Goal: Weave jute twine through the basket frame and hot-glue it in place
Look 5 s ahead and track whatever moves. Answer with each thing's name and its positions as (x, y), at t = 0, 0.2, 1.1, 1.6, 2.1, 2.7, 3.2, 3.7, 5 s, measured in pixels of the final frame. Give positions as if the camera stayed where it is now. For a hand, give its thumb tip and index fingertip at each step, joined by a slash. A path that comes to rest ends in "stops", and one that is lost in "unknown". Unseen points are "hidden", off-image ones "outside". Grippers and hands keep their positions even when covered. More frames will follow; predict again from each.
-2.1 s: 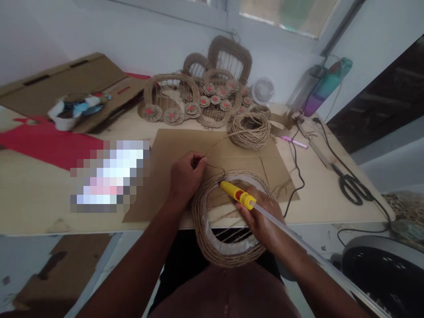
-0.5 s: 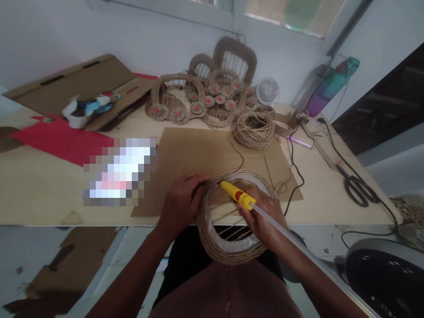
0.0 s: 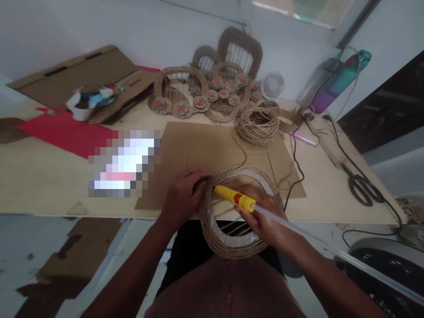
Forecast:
yellow hot glue gun: (236, 198) (231, 206) (234, 212) (237, 217) (260, 219) (250, 190) (262, 189) (260, 189) (256, 192)
left hand: (205, 181)/(212, 178) (204, 183)/(211, 178) (204, 183)/(211, 178) (204, 182)/(211, 178) (203, 182)/(210, 178) (224, 169)/(228, 168) (226, 172)/(228, 172) (226, 171)/(228, 173) (222, 181)/(223, 180)
right hand: (237, 207)/(236, 202) (235, 213)/(233, 207) (237, 223)/(232, 216) (242, 229)/(238, 219) (264, 230)/(260, 223) (256, 196)/(252, 190) (269, 195)/(266, 193) (264, 196)/(262, 195) (264, 198)/(262, 197)

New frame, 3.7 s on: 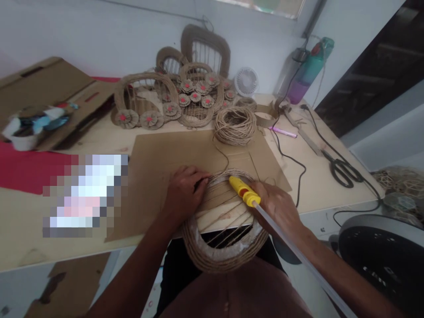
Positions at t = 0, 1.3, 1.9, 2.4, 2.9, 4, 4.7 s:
yellow hot glue gun: (244, 192) (242, 195) (239, 184) (240, 187) (249, 176) (243, 189) (248, 203)
round jute basket frame: (226, 222) (230, 224) (248, 201) stops
left hand: (206, 179)/(211, 179) (204, 190)/(206, 188) (207, 205)/(207, 202) (212, 189)/(213, 178) stops
right hand: (248, 199)/(247, 198) (248, 201)/(247, 199) (246, 189)/(245, 188) (245, 193)/(245, 189) (251, 187)/(250, 182) (246, 193)/(245, 190) (249, 206)/(248, 202)

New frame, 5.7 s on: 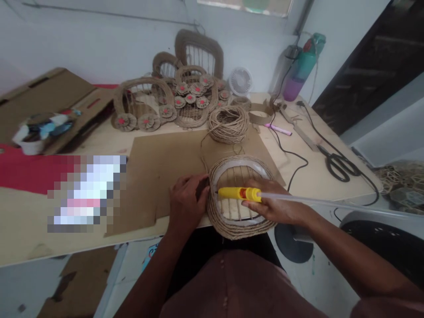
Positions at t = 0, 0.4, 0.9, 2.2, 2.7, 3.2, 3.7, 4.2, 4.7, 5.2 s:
yellow hot glue gun: (240, 193) (238, 189) (239, 187) (283, 159) (303, 161) stops
loose strand of jute twine: (202, 154) (202, 154) (202, 154) (202, 154) (202, 154) (202, 154) (212, 139) (249, 139) (249, 143) (247, 142)
left hand: (206, 188)/(207, 178) (206, 188)/(208, 178) (206, 188)/(208, 177) (201, 174)/(203, 166) (199, 193)/(201, 184) (197, 184)/(203, 177) (201, 186)/(210, 177) (196, 192)/(213, 182) (195, 194)/(213, 185) (193, 201)/(213, 192)
right hand: (242, 201)/(241, 198) (240, 201)/(241, 197) (239, 193)/(241, 190) (291, 169)/(280, 147) (226, 148)/(218, 144) (201, 130)/(189, 127) (220, 128)/(222, 134) (253, 139)/(254, 150) (250, 139)/(253, 149) (250, 137)/(249, 145)

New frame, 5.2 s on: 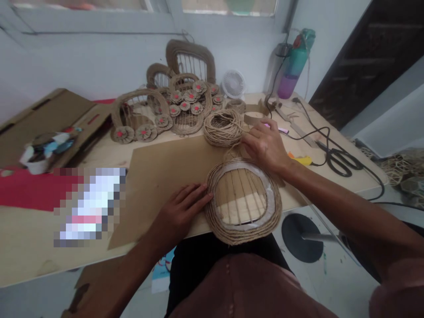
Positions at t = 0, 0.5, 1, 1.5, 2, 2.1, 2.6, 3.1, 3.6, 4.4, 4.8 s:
loose strand of jute twine: (238, 146) (237, 144) (239, 144) (245, 151) (250, 154) (251, 155) (250, 155) (249, 155) (250, 155) (244, 154) (245, 155)
left hand: (193, 207)/(212, 197) (210, 180)/(209, 178) (210, 181)/(208, 180) (210, 179)/(209, 179) (213, 172)/(210, 175) (213, 172)/(210, 175) (218, 170)/(214, 170) (216, 168)/(214, 170) (220, 166)/(218, 166) (223, 166)/(223, 165) (226, 165)/(224, 164)
right hand: (245, 140)/(245, 147) (243, 139)/(242, 146) (243, 140)/(242, 148) (247, 152)/(252, 158) (254, 154)/(255, 161) (255, 156)/(257, 161) (253, 154)/(256, 162) (253, 157)/(256, 163) (251, 158)/(256, 163) (247, 156)/(248, 160) (246, 156)/(249, 163)

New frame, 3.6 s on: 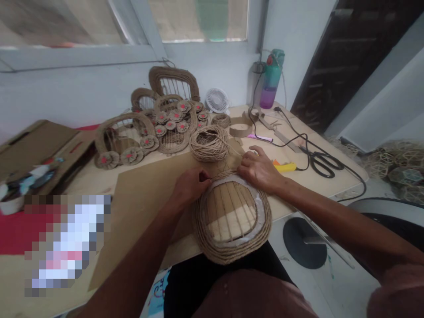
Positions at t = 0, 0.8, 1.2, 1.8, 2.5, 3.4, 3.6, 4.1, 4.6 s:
round jute basket frame: (232, 216) (234, 215) (234, 214) (235, 216) (239, 214) (240, 212) (241, 214) stops
loose strand of jute twine: (235, 168) (230, 168) (230, 169) (225, 170) (219, 176) (210, 178) stops
left hand: (209, 181)/(207, 182) (212, 180)/(212, 180) (214, 179)/(213, 178) (216, 178)/(216, 178) (213, 183)/(213, 184) (204, 190)/(209, 188) (202, 196)/(209, 193) (208, 215)/(211, 197) (205, 223)/(210, 206)
right hand: (238, 170)/(244, 175) (234, 169)/(236, 172) (233, 168)/(237, 175) (227, 178)/(230, 178) (224, 185)/(222, 183) (223, 191)/(215, 187) (223, 192)/(215, 189) stops

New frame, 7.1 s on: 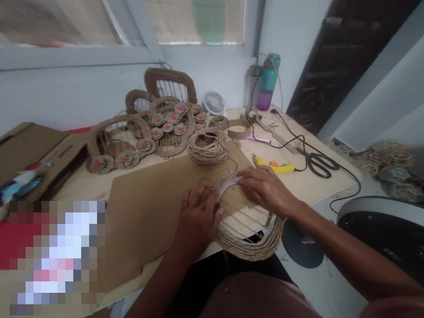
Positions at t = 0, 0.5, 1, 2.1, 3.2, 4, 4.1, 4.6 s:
loose strand of jute twine: (229, 170) (229, 170) (229, 170) (219, 168) (218, 174) (221, 169) stops
left hand: (219, 209)/(220, 195) (216, 192)/(215, 186) (214, 195)/(213, 191) (206, 209)/(204, 200) (205, 205)/(204, 196) (219, 215)/(216, 190) (220, 215)/(217, 190) (221, 209)/(216, 187)
right hand: (246, 188)/(236, 186) (252, 196)/(242, 192) (253, 198)/(244, 189) (220, 180)/(221, 181) (217, 185)/(221, 189) (218, 187)/(221, 189) stops

